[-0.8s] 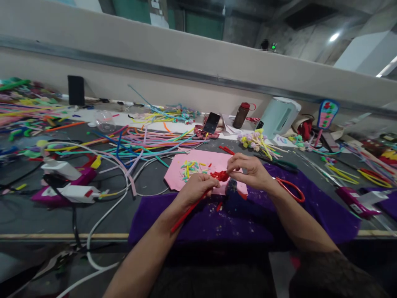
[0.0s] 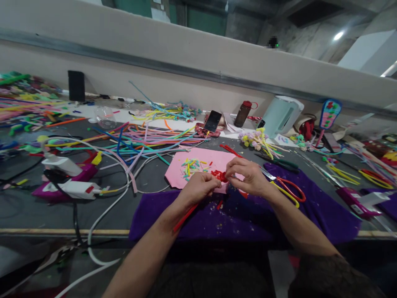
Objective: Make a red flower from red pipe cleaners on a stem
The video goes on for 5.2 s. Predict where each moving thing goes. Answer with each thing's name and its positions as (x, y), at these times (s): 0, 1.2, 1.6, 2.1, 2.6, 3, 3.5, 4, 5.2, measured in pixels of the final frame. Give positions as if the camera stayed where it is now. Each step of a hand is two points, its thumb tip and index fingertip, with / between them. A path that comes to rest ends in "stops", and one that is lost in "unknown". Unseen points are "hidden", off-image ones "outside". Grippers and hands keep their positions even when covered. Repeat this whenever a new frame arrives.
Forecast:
red pipe cleaner flower on stem: (208, 190) (210, 184) (205, 175) (207, 176) (211, 176) stops
left hand: (221, 183)/(218, 192) (220, 179)/(220, 185) (210, 168)/(213, 172) (208, 166)/(210, 164) (207, 165)/(205, 164) (208, 165)/(207, 165) (208, 165)/(207, 165) (212, 167)/(211, 165) (213, 170)/(211, 169)
right hand: (231, 179)/(227, 181) (234, 173)/(229, 166) (232, 169)/(229, 171) (205, 173)/(203, 179) (209, 175)/(212, 183) (207, 178)/(210, 185) (207, 177)/(210, 185) (208, 175)/(210, 183) (216, 167)/(215, 169)

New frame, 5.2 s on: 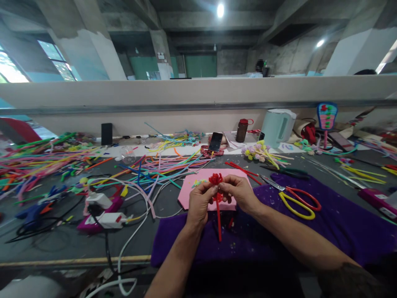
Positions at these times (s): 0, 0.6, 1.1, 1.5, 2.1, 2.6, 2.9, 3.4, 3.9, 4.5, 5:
right hand: (220, 185)/(220, 187) (220, 185)/(220, 188) (221, 184)/(221, 188) (221, 185)/(220, 188) (220, 185)/(216, 184) (214, 194)/(217, 199) (215, 193)/(218, 197) (214, 195)/(217, 198) (213, 196)/(217, 199) (215, 192)/(217, 199) (214, 194)/(216, 202)

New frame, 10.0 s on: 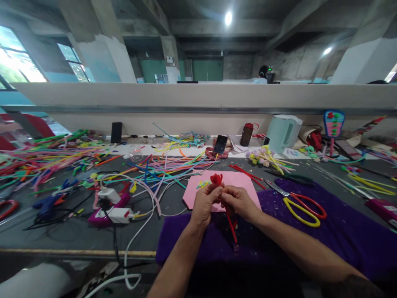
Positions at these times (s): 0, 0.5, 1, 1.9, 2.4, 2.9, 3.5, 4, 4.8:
blue hot glue gun: (234, 222) (234, 222) (234, 222) (249, 215) (252, 209) (262, 200) (258, 182) (249, 192) (247, 190)
right hand: (221, 194)/(222, 202) (230, 183)/(229, 187) (230, 184)/(230, 186) (261, 227)/(258, 212) (261, 218)/(256, 210) (266, 209)/(261, 207) (259, 196)/(251, 193) (253, 203)/(242, 200) (249, 201)/(246, 210)

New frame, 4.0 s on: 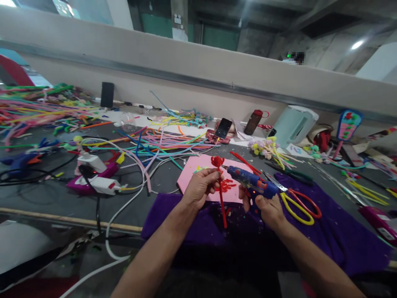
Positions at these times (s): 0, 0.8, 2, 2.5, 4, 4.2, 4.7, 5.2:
blue hot glue gun: (254, 184) (252, 180) (251, 183) (250, 183) (250, 184) (249, 183) (248, 185) (256, 198)
right hand: (256, 196)/(242, 190) (251, 193)/(244, 201) (248, 195)/(242, 201) (247, 195)/(241, 200) (246, 195)/(245, 209) (246, 196)/(246, 210) (247, 197)/(246, 211) (259, 209)/(260, 198)

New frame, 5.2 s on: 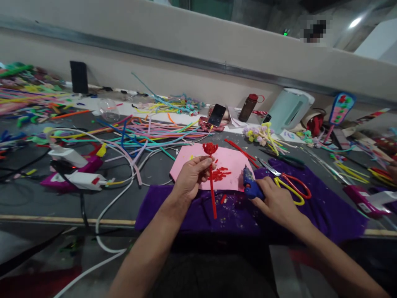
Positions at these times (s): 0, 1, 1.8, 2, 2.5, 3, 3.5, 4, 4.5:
red pipe cleaner flower on stem: (211, 170) (211, 170) (215, 173) (215, 172) (216, 175) (215, 177) (215, 176) (212, 179) (213, 182)
blue hot glue gun: (251, 185) (248, 199) stops
left hand: (213, 160)/(213, 161) (214, 160)/(214, 162) (218, 166)/(217, 166) (217, 165)/(216, 165) (219, 165)/(218, 170) (220, 166)/(217, 172) (219, 165)/(217, 173) (221, 168)/(218, 177) (223, 175)/(222, 181)
right hand: (253, 195)/(254, 185) (230, 170)/(229, 171) (227, 171)/(226, 170) (227, 171)/(226, 171) (225, 171)/(225, 173) (226, 168)/(224, 170) (225, 168)/(222, 167) (236, 163)/(233, 164) (236, 168)/(233, 170)

